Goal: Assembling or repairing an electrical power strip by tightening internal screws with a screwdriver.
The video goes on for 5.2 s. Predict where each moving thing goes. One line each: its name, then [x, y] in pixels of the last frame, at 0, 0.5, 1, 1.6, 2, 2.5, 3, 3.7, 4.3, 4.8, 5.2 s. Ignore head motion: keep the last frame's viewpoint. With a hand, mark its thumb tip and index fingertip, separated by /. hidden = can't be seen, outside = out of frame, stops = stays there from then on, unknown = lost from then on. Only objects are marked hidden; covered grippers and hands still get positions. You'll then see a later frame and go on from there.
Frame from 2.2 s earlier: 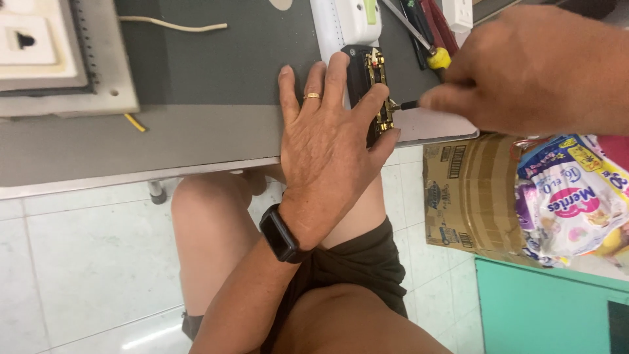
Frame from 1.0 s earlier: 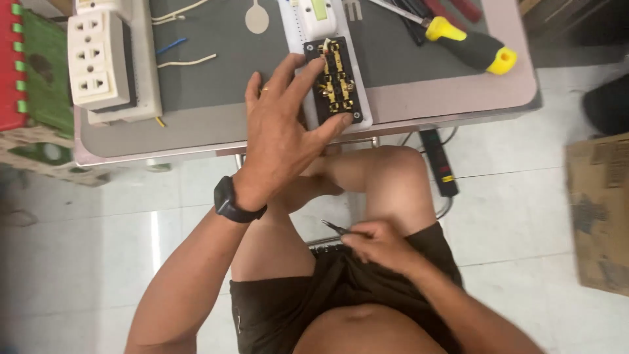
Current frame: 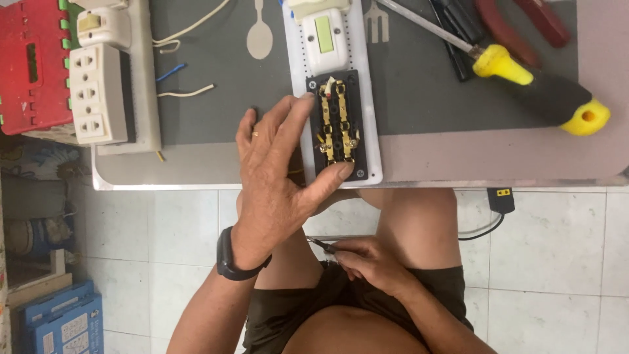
black precision screwdriver with blue cap: [332, 250] [375, 278] [517, 188] [531, 183] [472, 152] [470, 147] [463, 142] [447, 109] [414, 194] [420, 130] [400, 140]
short yellow wire: [295, 172] [295, 172] [295, 172] [295, 172] [295, 172] [295, 172] [295, 172] [326, 193] [333, 185] [314, 117] [246, 143]
left hand: [349, 167]/[313, 105] [318, 186]/[289, 115] [314, 177]/[298, 136] [318, 168]/[309, 134] [321, 158]/[326, 145] [317, 158]/[320, 142] [315, 158]/[316, 135] [310, 132]/[314, 130] [310, 131]/[319, 130] [292, 135]/[293, 140] [361, 178]/[330, 100]
right hand: [336, 256]/[336, 269] [379, 285]/[381, 274] [537, 213]/[556, 200] [574, 200]/[586, 181] [452, 133]/[496, 105] [436, 113]/[461, 84] [426, 105]/[448, 79] [416, 95]/[436, 79] [390, 139]/[399, 179] [396, 135]/[379, 122] [383, 124]/[363, 129]

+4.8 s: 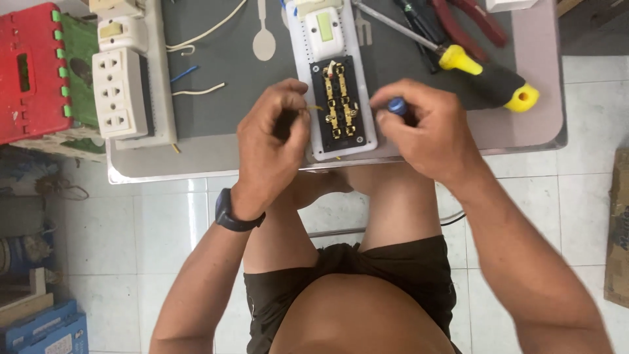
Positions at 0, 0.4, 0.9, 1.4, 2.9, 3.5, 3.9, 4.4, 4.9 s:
black precision screwdriver with blue cap: [401, 110] [386, 119] [368, 130] hidden [550, 142] [425, 119] hidden hidden hidden
short yellow wire: [313, 107] [255, 132] [255, 132] [255, 132] hidden hidden hidden hidden hidden
left hand: [300, 118]/[303, 121] [357, 152]/[329, 89] [346, 148]/[329, 102] [345, 150]/[329, 104] [310, 127]/[298, 101] [340, 117]/[339, 103] [343, 125]/[341, 100] [340, 117]/[339, 96] [335, 114]/[339, 99]
right hand: [382, 116]/[368, 106] [371, 108]/[356, 113] [355, 109]/[375, 122] [352, 120]/[359, 120] [577, 79]/[570, 48] [425, 62]/[404, 48] [363, 108]/[325, 103] [356, 84]/[330, 111] [324, 93]/[317, 123]

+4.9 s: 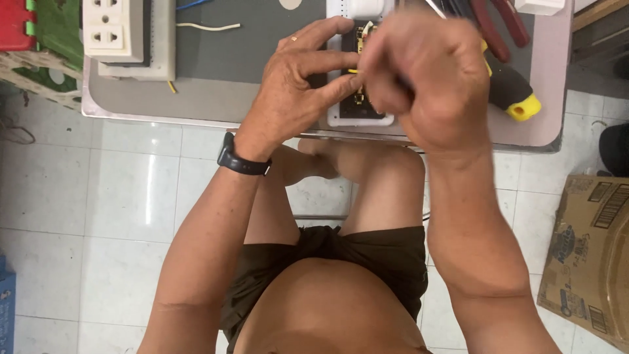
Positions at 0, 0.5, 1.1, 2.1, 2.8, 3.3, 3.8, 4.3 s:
black precision screwdriver with blue cap: hidden [415, 89] [437, 123] [403, 97] [404, 91] [399, 98] [390, 102] [416, 77]
left hand: [362, 79]/[369, 64] [344, 61]/[355, 48] [349, 130]/[355, 53] [378, 119]/[382, 101] [376, 122]/[381, 104] [377, 122]/[379, 106] [377, 123]/[386, 98] [377, 121]/[385, 103]
right hand: [398, 30]/[364, 73] [420, 84]/[400, 53] [447, 139]/[446, 117] [415, 88]/[386, 51] [397, 79]/[381, 44] [406, 75]/[387, 47] [392, 81]/[374, 35] [389, 67]/[389, 45]

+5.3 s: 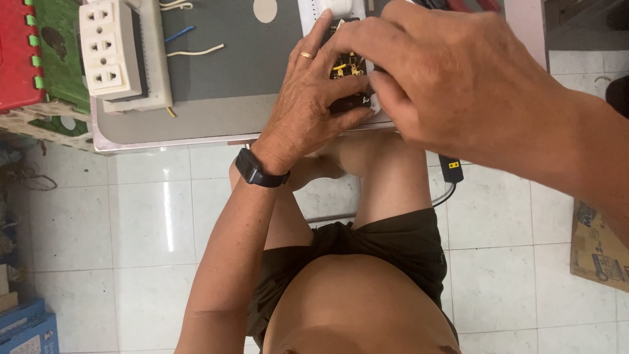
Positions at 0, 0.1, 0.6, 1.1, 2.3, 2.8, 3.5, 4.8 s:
black precision screwdriver with blue cap: [378, 75] [391, 64] hidden hidden [571, 66] outside outside outside
left hand: [370, 108]/[372, 93] [369, 109]/[370, 90] [370, 99]/[370, 96] [377, 94]/[370, 97] outside [344, 130]/[319, 46] [340, 113]/[317, 62] [349, 119]/[321, 55]
right hand: [380, 59]/[340, 51] [362, 55]/[368, 50] [385, 54]/[347, 38] [409, 53]/[395, 38] [616, 59]/[621, 52] outside outside outside

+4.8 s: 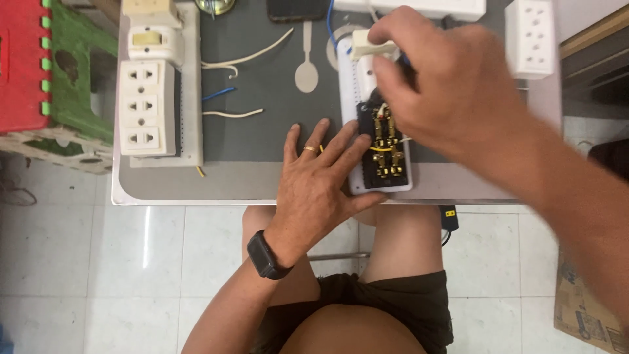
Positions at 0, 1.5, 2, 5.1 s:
right hand: [375, 56]/[379, 42] [400, 61]/[373, 27] [366, 55]/[369, 48] unknown

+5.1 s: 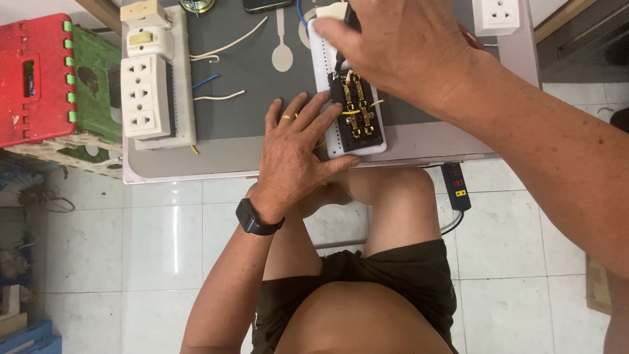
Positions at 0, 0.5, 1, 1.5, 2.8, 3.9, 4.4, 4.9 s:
black precision screwdriver with blue cap: hidden [356, 28] [410, 53] [479, 85] [580, 66] [573, 116] [424, 138] [416, 139]
black socket base with brass contacts: [356, 110] [356, 110] [356, 110] [356, 110] [356, 110] [363, 107] [360, 111] [357, 98]
left hand: [358, 159]/[338, 106] [345, 139]/[328, 94] [331, 83]/[320, 91] [335, 82]/[323, 86] [463, 57]/[459, 47] [370, 150]/[365, 62] [371, 155]/[375, 62] [365, 135]/[359, 45]

